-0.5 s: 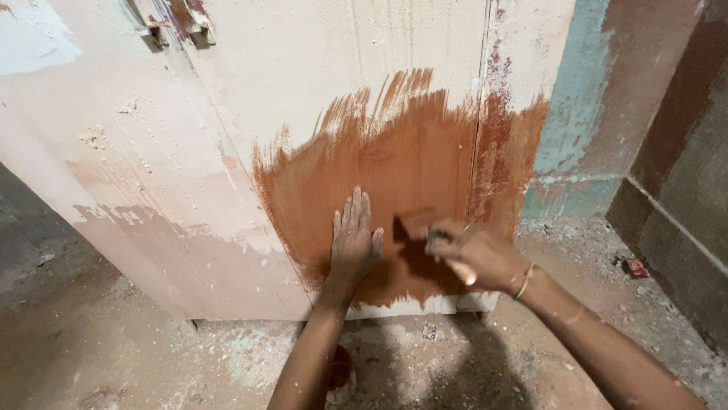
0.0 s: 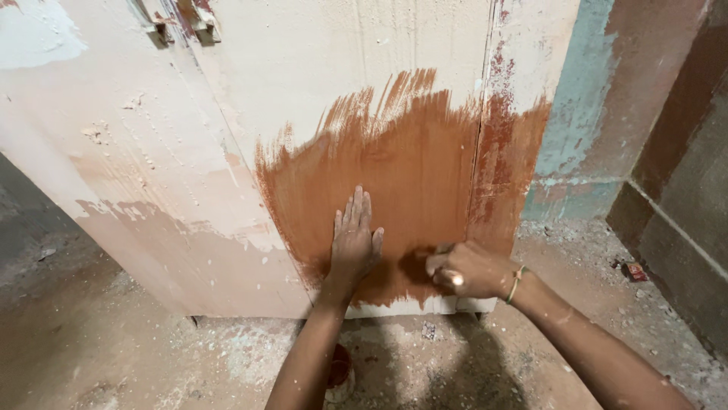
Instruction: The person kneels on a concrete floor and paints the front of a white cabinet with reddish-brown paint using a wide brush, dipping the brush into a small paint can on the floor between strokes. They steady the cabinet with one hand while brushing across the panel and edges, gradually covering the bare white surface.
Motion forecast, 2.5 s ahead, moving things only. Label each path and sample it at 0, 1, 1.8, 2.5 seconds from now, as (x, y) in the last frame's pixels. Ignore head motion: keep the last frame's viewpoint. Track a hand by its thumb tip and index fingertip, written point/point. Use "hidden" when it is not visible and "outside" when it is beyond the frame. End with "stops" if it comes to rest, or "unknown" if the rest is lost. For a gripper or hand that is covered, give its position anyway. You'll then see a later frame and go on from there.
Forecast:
wide paintbrush with wooden handle: (440, 266) (444, 211) (457, 201) (436, 200)
right hand: (447, 280)/(433, 274) (436, 229)/(430, 214) (455, 210)/(456, 197) (433, 229)/(437, 209)

